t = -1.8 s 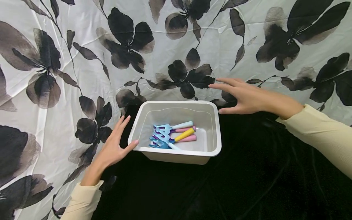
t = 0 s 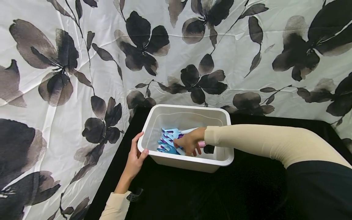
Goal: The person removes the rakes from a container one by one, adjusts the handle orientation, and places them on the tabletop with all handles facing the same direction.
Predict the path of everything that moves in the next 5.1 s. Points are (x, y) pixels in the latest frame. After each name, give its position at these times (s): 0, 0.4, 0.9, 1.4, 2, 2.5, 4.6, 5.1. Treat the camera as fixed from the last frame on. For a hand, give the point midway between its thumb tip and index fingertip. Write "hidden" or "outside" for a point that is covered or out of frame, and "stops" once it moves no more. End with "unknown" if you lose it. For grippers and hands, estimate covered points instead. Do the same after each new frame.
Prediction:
light blue toy rake: (177, 147) (176, 147) (180, 145) (182, 138) (201, 110) (254, 94) hidden hidden
right hand: (185, 154) (184, 153) (189, 149) (191, 140) (211, 115) (265, 102) unknown

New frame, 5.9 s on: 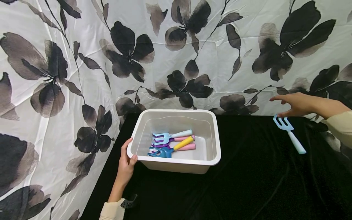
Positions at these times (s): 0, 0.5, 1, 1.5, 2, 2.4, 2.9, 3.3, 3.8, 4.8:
right hand: (280, 109) (253, 101) (217, 103) (192, 112) (174, 134) (172, 146) (176, 158) (180, 160) (183, 162) (181, 156)

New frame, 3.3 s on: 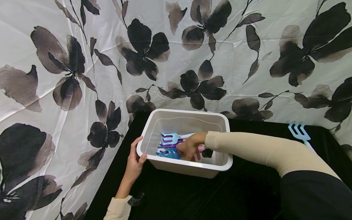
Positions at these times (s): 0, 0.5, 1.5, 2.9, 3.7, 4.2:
blue rake with yellow handle: (177, 155) (178, 155) (178, 155) (231, 104) (282, 119) (291, 130)
right hand: (188, 162) (192, 165) (190, 158) (239, 112) (287, 126) (296, 137)

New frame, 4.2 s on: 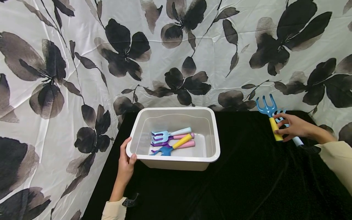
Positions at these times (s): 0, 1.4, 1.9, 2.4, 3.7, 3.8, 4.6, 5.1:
blue rake with yellow handle: (271, 119) hidden hidden (272, 133) stops

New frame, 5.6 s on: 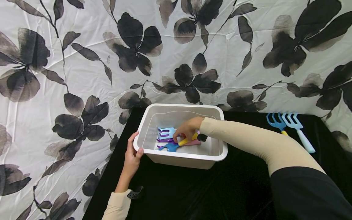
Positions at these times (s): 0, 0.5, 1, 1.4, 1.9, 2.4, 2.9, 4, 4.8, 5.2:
blue rake with yellow handle: (179, 144) (179, 144) (180, 135) (185, 125) (201, 111) (227, 100) (258, 103) (272, 125) (272, 132) (274, 132)
right hand: (187, 142) (188, 143) (190, 134) (196, 125) (211, 112) (237, 104) (264, 106) (274, 130) (275, 137) (276, 137)

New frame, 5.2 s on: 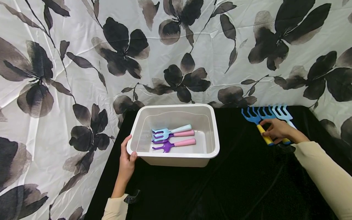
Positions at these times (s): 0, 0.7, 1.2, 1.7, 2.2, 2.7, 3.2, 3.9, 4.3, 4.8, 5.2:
blue rake with yellow handle: (259, 125) (258, 127) (257, 132) stops
right hand: (266, 130) (265, 127) (254, 105) (235, 96) (218, 93) (203, 97) (181, 113) (170, 134) (174, 135) (180, 133) (181, 134)

